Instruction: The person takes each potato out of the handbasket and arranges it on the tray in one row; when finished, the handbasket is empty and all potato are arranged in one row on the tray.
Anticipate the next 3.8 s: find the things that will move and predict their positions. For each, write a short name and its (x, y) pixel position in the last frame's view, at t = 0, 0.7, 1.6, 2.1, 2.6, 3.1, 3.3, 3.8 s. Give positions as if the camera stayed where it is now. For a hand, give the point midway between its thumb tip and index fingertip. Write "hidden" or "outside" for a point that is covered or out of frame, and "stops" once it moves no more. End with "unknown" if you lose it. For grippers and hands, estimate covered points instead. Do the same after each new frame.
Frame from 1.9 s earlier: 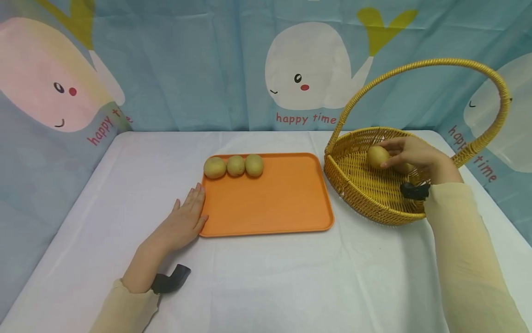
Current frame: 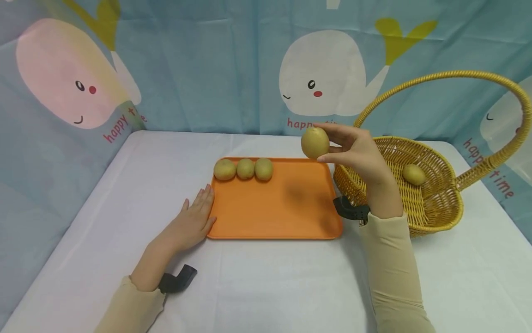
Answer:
round yellow potato: (315, 143) (282, 155) (288, 167) (286, 168) stops
right hand: (312, 142) (276, 154) (284, 164) stops

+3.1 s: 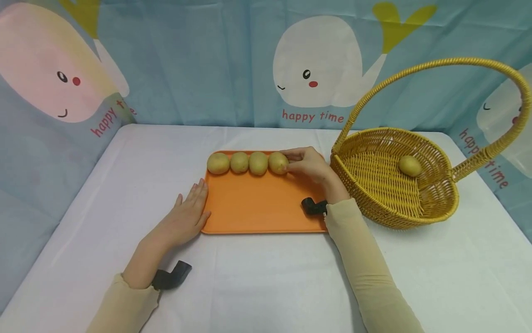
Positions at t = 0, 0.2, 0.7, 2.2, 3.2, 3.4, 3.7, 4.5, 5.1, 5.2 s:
oval yellow potato: (410, 166) (410, 166) (410, 166) (410, 166) (410, 166) (410, 166) (410, 166) (412, 165) (397, 166) (396, 165)
right hand: (277, 160) (277, 161) (276, 160) (284, 149) (383, 134) (399, 135) (404, 137) (408, 151) (396, 159) (395, 159)

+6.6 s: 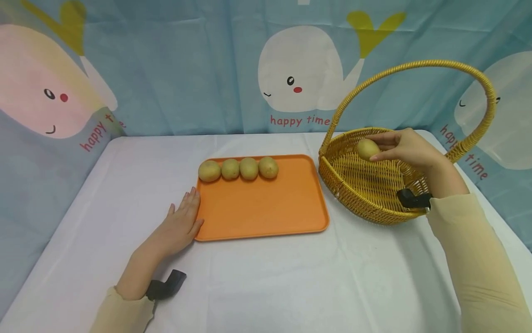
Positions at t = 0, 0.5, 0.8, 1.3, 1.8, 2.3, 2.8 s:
oval yellow potato: (368, 150) (355, 152) (341, 155) (304, 164) (288, 167) stops
right hand: (365, 148) (351, 152) (338, 154) (299, 163) (283, 165) (280, 163) (281, 160)

